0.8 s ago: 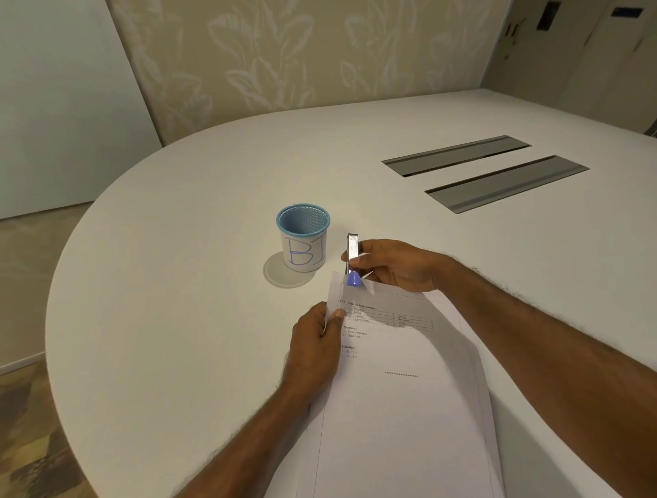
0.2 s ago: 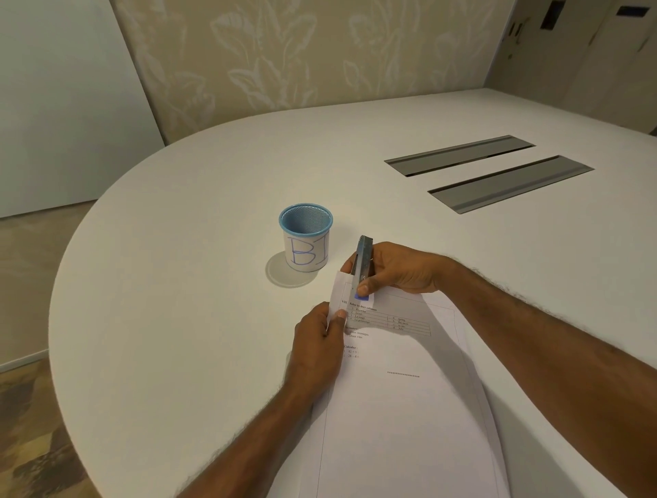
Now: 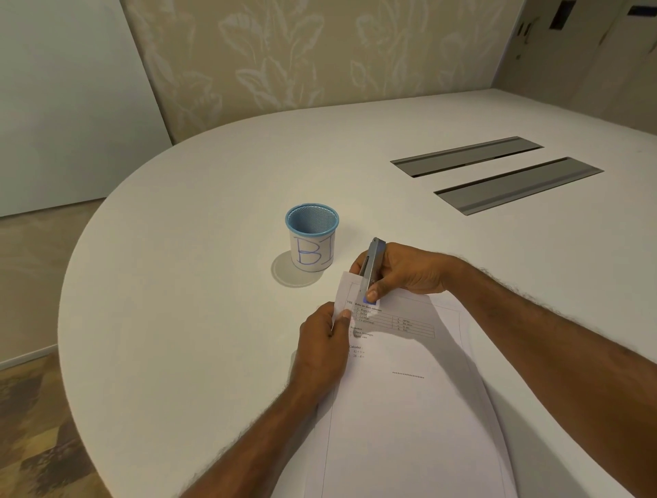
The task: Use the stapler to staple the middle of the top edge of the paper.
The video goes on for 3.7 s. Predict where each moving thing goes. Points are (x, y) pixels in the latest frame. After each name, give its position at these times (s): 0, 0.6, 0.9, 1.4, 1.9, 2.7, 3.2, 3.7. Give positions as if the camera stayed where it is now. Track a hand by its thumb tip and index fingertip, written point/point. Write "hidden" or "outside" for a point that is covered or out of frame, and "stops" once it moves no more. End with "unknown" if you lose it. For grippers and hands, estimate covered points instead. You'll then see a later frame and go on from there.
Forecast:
blue and silver stapler: (373, 270) (364, 264) (363, 264) (407, 229) (444, 277) (472, 300) stops
printed white paper sheets: (413, 388) (412, 389) (412, 389) (412, 389) (409, 390) (391, 367) (380, 373) (373, 377)
left hand: (346, 306)/(349, 305) (349, 307)/(353, 308) (347, 307)/(353, 313) (347, 308)/(354, 316) (347, 310)/(353, 322) (327, 289)/(339, 287) (313, 320)/(305, 293) (305, 334)/(302, 323)
right hand: (360, 296)/(354, 285) (350, 288)/(356, 275) (349, 288)/(357, 275) (389, 242)/(389, 234) (433, 290)/(445, 282) (442, 327)/(436, 311) (426, 335)/(436, 302) (423, 337)/(422, 325)

